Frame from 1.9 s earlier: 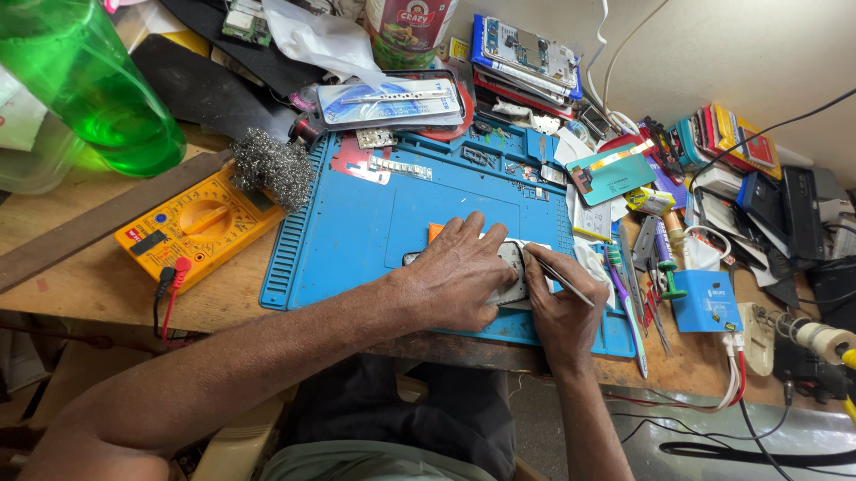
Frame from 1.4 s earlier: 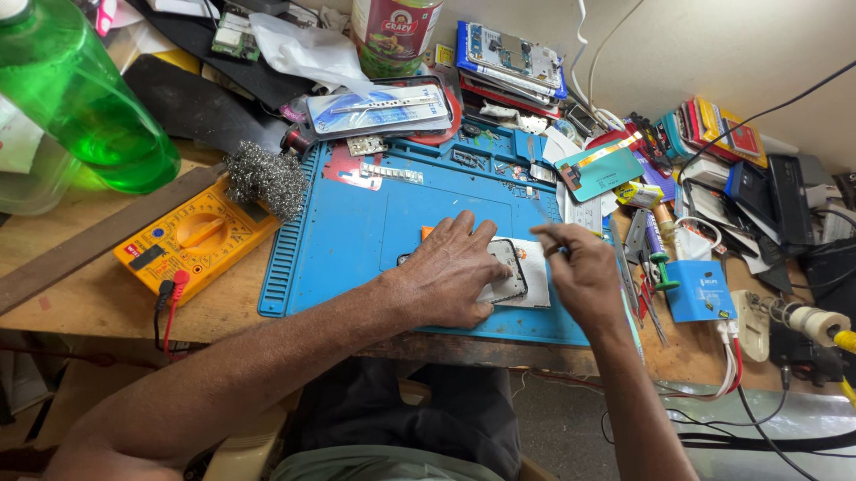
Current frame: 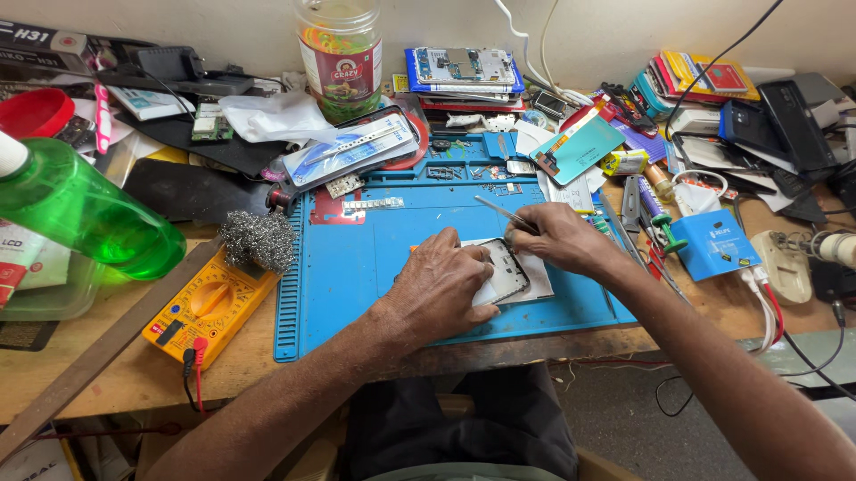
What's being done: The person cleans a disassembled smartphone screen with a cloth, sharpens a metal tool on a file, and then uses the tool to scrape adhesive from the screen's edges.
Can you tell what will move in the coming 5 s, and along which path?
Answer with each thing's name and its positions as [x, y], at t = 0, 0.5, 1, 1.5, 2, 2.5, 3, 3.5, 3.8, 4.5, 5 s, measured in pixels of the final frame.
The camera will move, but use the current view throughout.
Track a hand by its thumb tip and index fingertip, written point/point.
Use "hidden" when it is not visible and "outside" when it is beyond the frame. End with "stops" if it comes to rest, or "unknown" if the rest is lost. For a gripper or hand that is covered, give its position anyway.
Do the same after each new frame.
smartphone screen frame: [471, 278] [469, 277] [473, 272] [471, 274] [464, 276] [460, 275] [460, 275] [468, 272] [459, 285] [473, 286] [491, 264]
metal tweezers: [508, 215] [510, 229] [492, 236] [486, 226] [498, 220] [500, 219] [518, 204] [614, 253] [596, 306] [550, 353] [578, 256]
left hand: [491, 314]/[478, 282] [489, 314]/[482, 279] [492, 317]/[479, 281] [493, 316]/[483, 280] [484, 310]/[474, 279] [481, 308]/[467, 281] [481, 306]/[469, 278] [486, 304]/[478, 257] [493, 299]/[478, 229] [445, 231]/[446, 213] [452, 356]/[450, 306]
right hand: [512, 235]/[526, 243] [515, 245]/[514, 241] [506, 240]/[513, 236] [508, 239]/[515, 234] [507, 242]/[513, 239] [505, 237]/[511, 239] [520, 218]/[520, 236] [610, 237]/[573, 247] [570, 287]/[558, 267] [501, 365]/[537, 317] [569, 261]/[554, 235]

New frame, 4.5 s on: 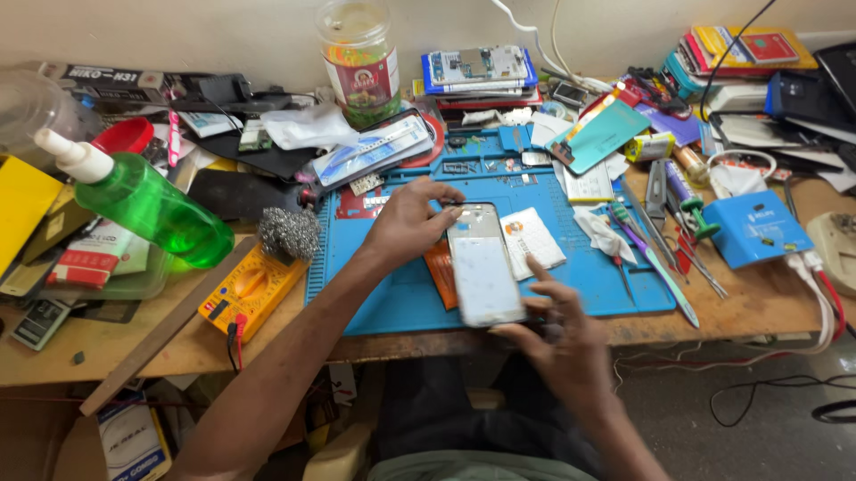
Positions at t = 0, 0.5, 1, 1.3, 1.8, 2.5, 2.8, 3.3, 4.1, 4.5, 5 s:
smartphone screen frame: [483, 265] [501, 244] [497, 243] [496, 250] [493, 259] [490, 256] [492, 252] [493, 254] [489, 257] [497, 257] [500, 259]
metal tweezers: [548, 321] [584, 235] [601, 244] [582, 232] [568, 239] [513, 262] [493, 271] [489, 275] [499, 251] [504, 251] [503, 260]
left hand: [457, 215]/[459, 199] [451, 317]/[453, 277] [545, 397]/[553, 379] [484, 310]/[466, 250] [478, 317]/[461, 265] [475, 314]/[457, 264] [473, 312]/[455, 267] [474, 314]/[455, 270] stops
right hand: [502, 332]/[536, 288] [576, 239]/[559, 215] [588, 238]/[576, 225] [584, 234]/[566, 216] [577, 243]/[565, 224] [488, 255]/[490, 239] [469, 263]/[471, 249] [465, 268]/[464, 251] [457, 254]/[463, 246] [461, 251]/[468, 246] [462, 252]/[472, 251]

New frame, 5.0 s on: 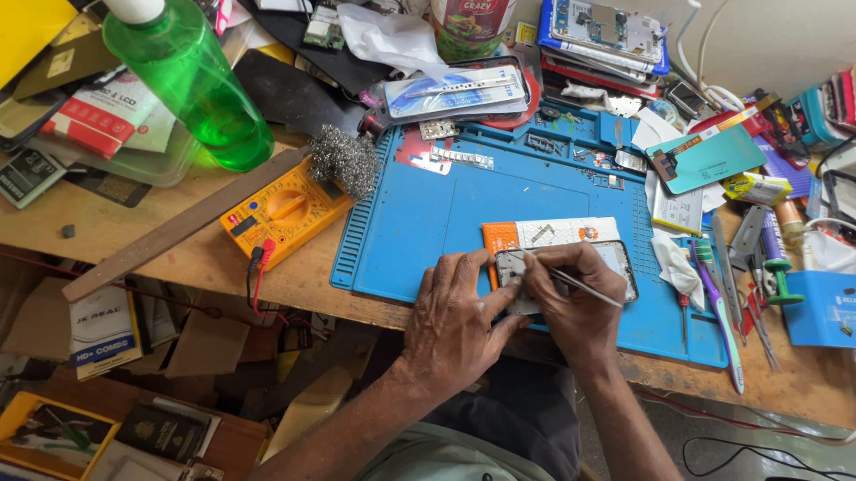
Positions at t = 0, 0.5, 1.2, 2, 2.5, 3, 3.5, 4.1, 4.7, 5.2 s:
metal tweezers: [578, 285] [567, 295] [577, 293] [594, 286] [616, 270] [645, 258] [668, 244] [697, 265] [671, 290] [661, 286]
left hand: [520, 327]/[513, 285] [517, 328]/[508, 294] [522, 323]/[513, 293] [524, 323]/[511, 289] [524, 325]/[522, 268] [525, 327]/[521, 267] [525, 327]/[519, 269] [522, 326]/[515, 264] [543, 295]/[575, 257] [541, 295]/[570, 256]
right hand: [531, 259]/[542, 262] [524, 264]/[535, 266] [532, 266]/[543, 268] [563, 258]/[567, 257] [575, 251]/[580, 250] [599, 240]/[607, 241] [613, 233]/[618, 235] [647, 239]/[655, 240] [630, 264]/[638, 250] [621, 262]/[629, 247]

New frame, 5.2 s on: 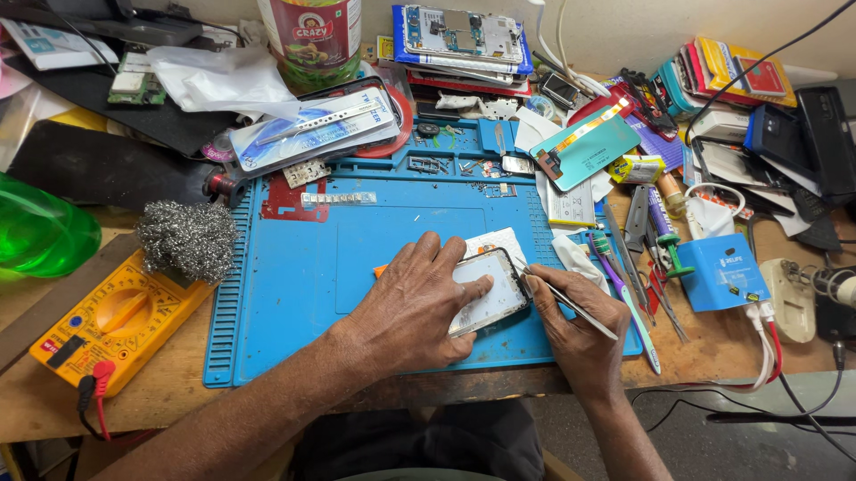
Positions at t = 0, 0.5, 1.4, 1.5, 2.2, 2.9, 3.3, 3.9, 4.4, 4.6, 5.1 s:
metal tweezers: [571, 305] [551, 299] [535, 298] [536, 299] [552, 299] [543, 323] [549, 344] [537, 348] [525, 338] [532, 316] [587, 333]
left hand: [459, 336]/[481, 285] [459, 336]/[481, 285] [459, 342]/[482, 287] [457, 341]/[482, 286] [463, 341]/[487, 290] [466, 342]/[487, 291] [467, 343]/[484, 286] [462, 343]/[483, 291] [459, 343]/[483, 291] [460, 341]/[482, 291] [482, 333]/[484, 272]
right hand: [530, 285]/[535, 267] [524, 278]/[524, 261] [517, 268]/[520, 251] [517, 269]/[518, 251] [519, 265]/[519, 246] [518, 268]/[518, 253] [525, 278]/[526, 265] [521, 279]/[521, 263] [520, 282]/[520, 267] [527, 273]/[527, 261] [587, 282]/[599, 263]

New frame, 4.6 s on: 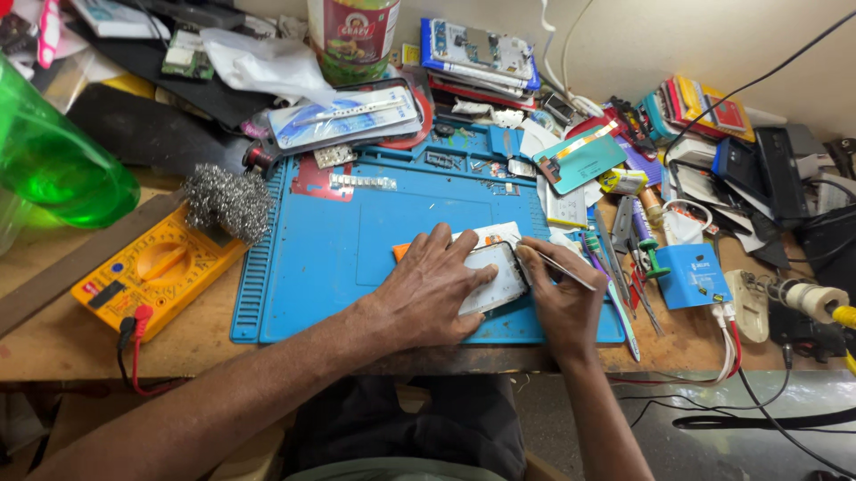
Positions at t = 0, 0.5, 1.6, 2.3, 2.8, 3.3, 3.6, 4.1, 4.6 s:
smartphone screen frame: [469, 283] [497, 270] [588, 425] [588, 425] [588, 425] [493, 257] [483, 249] [465, 240] [458, 247]
small white cleaning cloth: [566, 239] [574, 258] outside outside outside [560, 209] [515, 242] [502, 235] [501, 232]
left hand: [469, 316]/[490, 272] [492, 306]/[495, 252] [48, 43]/outside [53, 38]/outside [135, 83]/outside [468, 304]/[480, 235] [487, 284]/[498, 241] [481, 284]/[488, 237] [478, 285]/[485, 244]
right hand: [532, 256]/[532, 246] [581, 271]/[591, 255] outside outside outside [568, 212]/[566, 193] [519, 229]/[521, 219] [508, 218]/[513, 221] [503, 216]/[505, 212]

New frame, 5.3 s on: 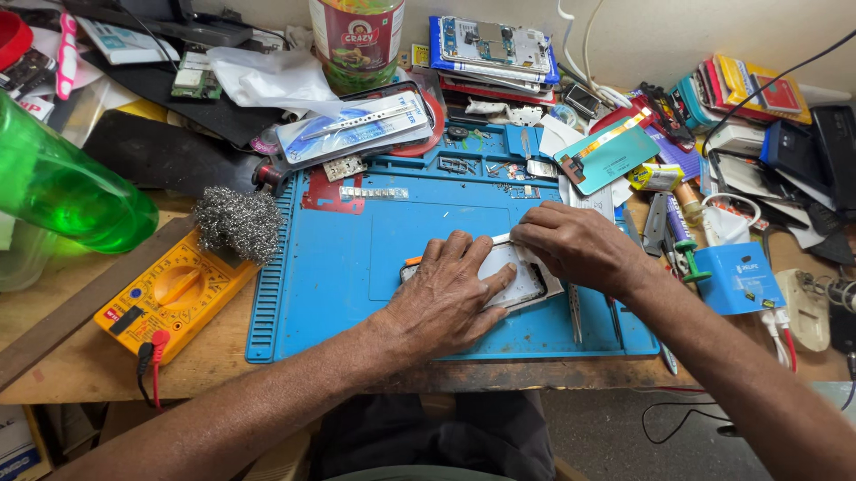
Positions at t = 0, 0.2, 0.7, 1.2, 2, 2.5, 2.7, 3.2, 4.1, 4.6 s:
smartphone screen frame: [476, 281] [477, 279] [478, 286] [476, 284] [475, 284] [477, 281] [479, 278] [494, 275] stops
metal tweezers: [575, 310] [575, 310] [575, 310] [575, 310] [575, 310] [575, 310] [575, 310] [634, 276] [578, 238] [574, 236]
small white cleaning cloth: [519, 250] [521, 250] [525, 256] [520, 248] [527, 253] [560, 249] [563, 234] stops
left hand: [504, 316]/[508, 275] [504, 317]/[510, 274] [503, 319]/[510, 275] [505, 319]/[508, 278] [504, 317]/[508, 276] [504, 315]/[511, 272] [503, 318]/[510, 267] [495, 309]/[500, 257] stops
right hand: [527, 246]/[519, 235] [527, 246]/[521, 236] [529, 245]/[533, 241] [528, 253]/[524, 242] [526, 247]/[524, 243] [573, 239]/[568, 223] [603, 251]/[600, 228] [622, 325]/[628, 267] [534, 249]/[534, 237] [533, 244]/[534, 235]

